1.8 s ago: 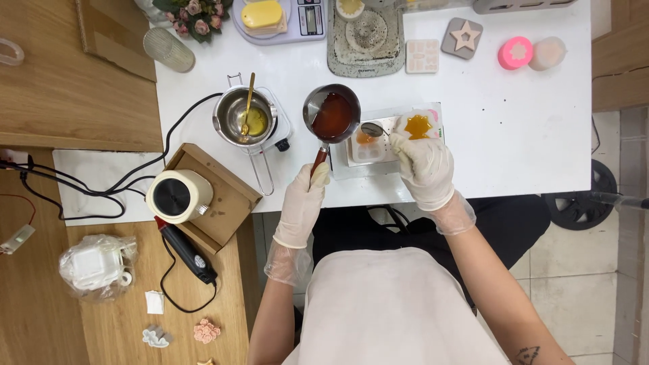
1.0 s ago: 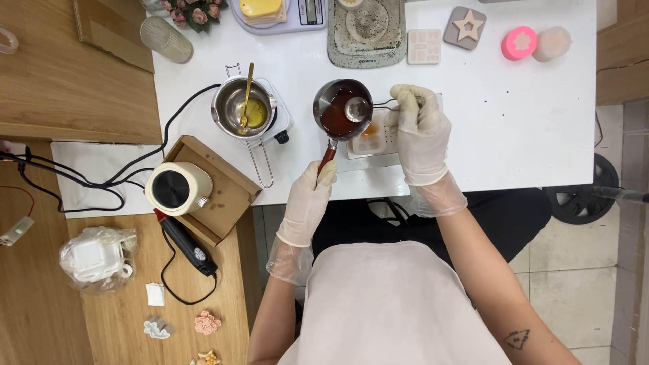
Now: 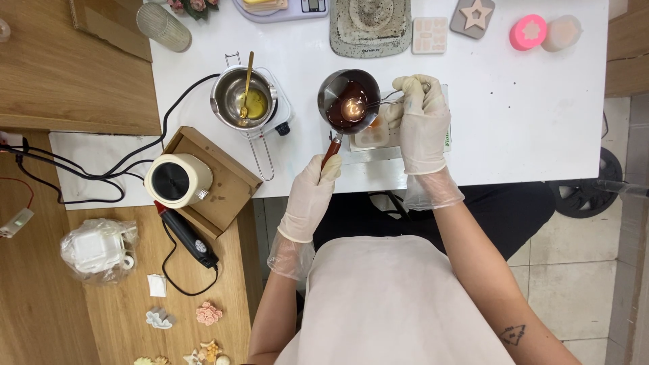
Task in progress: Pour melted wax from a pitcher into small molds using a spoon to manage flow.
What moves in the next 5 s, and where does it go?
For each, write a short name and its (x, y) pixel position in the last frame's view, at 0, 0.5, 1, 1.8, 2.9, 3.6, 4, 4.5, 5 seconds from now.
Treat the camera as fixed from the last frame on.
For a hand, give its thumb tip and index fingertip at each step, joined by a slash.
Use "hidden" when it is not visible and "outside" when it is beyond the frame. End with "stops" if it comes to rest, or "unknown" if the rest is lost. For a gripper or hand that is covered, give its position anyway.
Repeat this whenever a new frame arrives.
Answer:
steel pitcher with wooden handle: (349, 102) (333, 98) (333, 98) (334, 98) (337, 101) (335, 100) (330, 99) stops
round silver measuring spoon: (358, 107) (372, 113) (379, 127) (383, 123) (347, 101) (345, 105) (365, 110) (372, 123) (371, 126)
left hand: (339, 162)/(337, 166) (329, 157)/(329, 159) (329, 158)/(328, 158) (329, 158)/(329, 158) (331, 157)/(329, 168) (329, 157)/(327, 168) stops
right hand: (410, 80)/(401, 83) (431, 88)/(420, 92) (431, 110)/(422, 111) (415, 122)/(412, 118) (386, 82)/(380, 80) (396, 77)/(386, 82) (419, 86)/(409, 90) (420, 110)/(412, 113) (393, 139)/(394, 136)

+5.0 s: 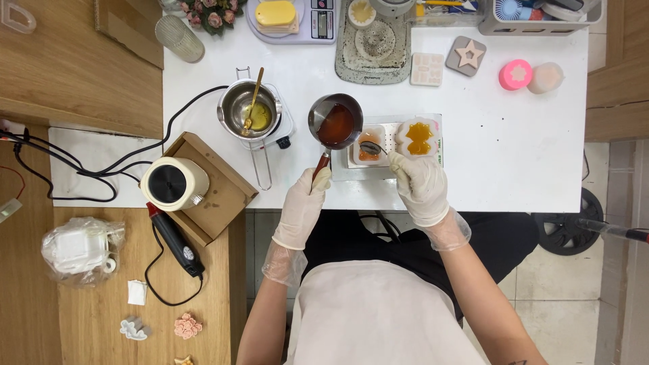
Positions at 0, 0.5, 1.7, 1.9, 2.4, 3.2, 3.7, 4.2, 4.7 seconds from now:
round silver measuring spoon: (374, 148) (380, 143) (347, 129) (349, 127) (369, 134) (377, 143) (378, 147) (365, 126) (348, 124)
right hand: (395, 161)/(395, 159) (433, 131)/(423, 133) (389, 107)/(381, 109) (395, 106)/(387, 108) (420, 115)/(408, 118) (413, 150)/(412, 146) (408, 151)/(407, 147) (418, 116)/(409, 116) (383, 112)/(377, 110)

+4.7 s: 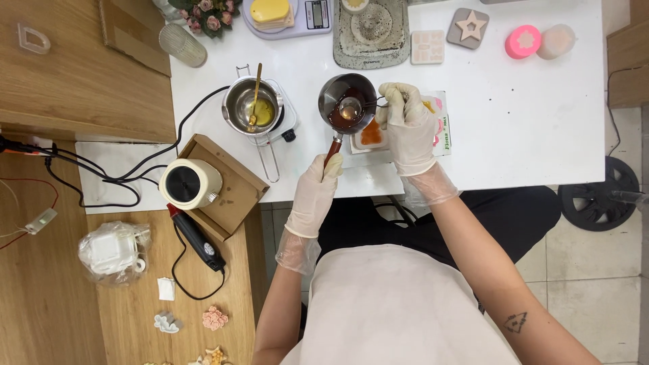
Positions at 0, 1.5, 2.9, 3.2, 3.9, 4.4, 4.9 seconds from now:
round silver measuring spoon: (354, 107) (377, 129) (363, 102) (357, 103) (354, 109) (364, 112) (374, 132)
right hand: (389, 92)/(383, 91) (420, 113)/(411, 120) (406, 87)/(399, 85) (394, 89)/(387, 86) (398, 82)/(391, 86) (414, 88)/(404, 91) (419, 111)/(408, 114)

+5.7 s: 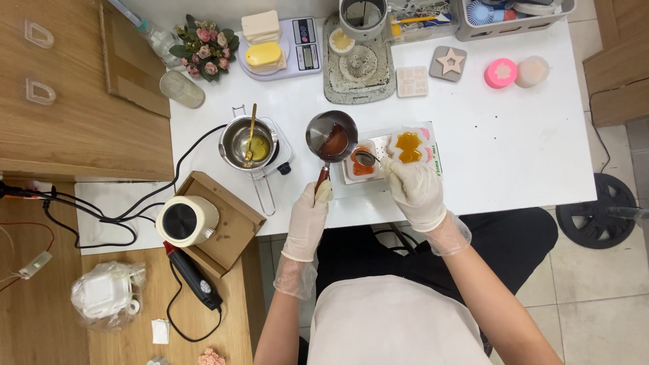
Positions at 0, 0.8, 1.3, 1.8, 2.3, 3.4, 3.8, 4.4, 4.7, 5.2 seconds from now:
round silver measuring spoon: (368, 158) (347, 135) (348, 123) (350, 126) (349, 135) (349, 144) (363, 144) (371, 142) (369, 140) (374, 149)
right hand: (384, 169)/(386, 165) (380, 120)/(375, 119) (384, 119)/(382, 112) (384, 121)/(381, 115) (385, 120)/(380, 118) (396, 120)/(388, 122) (411, 121)/(402, 124) (408, 134)/(401, 132) (399, 146)/(398, 143) (417, 138)/(409, 137)

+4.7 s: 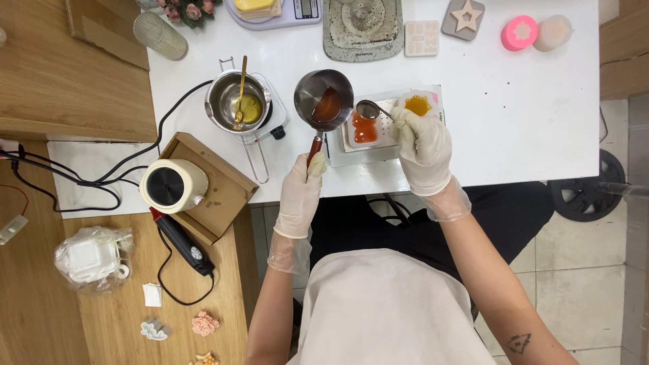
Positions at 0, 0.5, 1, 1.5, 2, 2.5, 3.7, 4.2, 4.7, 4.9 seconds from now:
steel pitcher with wooden handle: (323, 101) (326, 105) (330, 104) (333, 102) (333, 102) (331, 103) (326, 104) (327, 103) (337, 103) (338, 102)
round silver measuring spoon: (371, 108) (376, 119) (352, 102) (342, 104) (341, 109) (347, 110) (372, 113) (371, 111) (345, 102) (346, 102)
right hand: (405, 116)/(404, 113) (424, 107)/(415, 106) (401, 81)/(392, 78) (380, 84)/(374, 82) (386, 80)/(377, 83) (398, 81)/(390, 84) (400, 121)/(401, 118) (430, 89)/(420, 91) (378, 88)/(374, 84) (380, 87)/(375, 85)

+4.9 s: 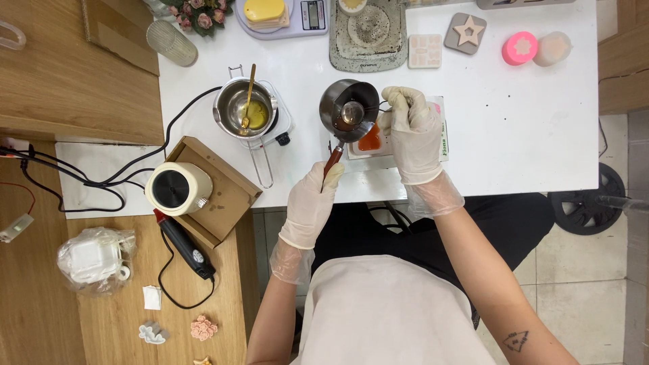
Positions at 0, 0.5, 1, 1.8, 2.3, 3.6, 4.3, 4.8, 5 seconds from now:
round silver measuring spoon: (357, 112) (354, 116) (358, 120) (386, 135) (385, 135) (354, 116) (358, 122) (380, 140) (385, 138)
right hand: (392, 98)/(386, 95) (397, 91)/(390, 93) (409, 92)/(400, 97) (427, 128)/(421, 127) (409, 145)/(408, 143) (396, 94)/(389, 96) (410, 96)/(401, 99) (433, 118)/(423, 123) (430, 123)/(420, 124)

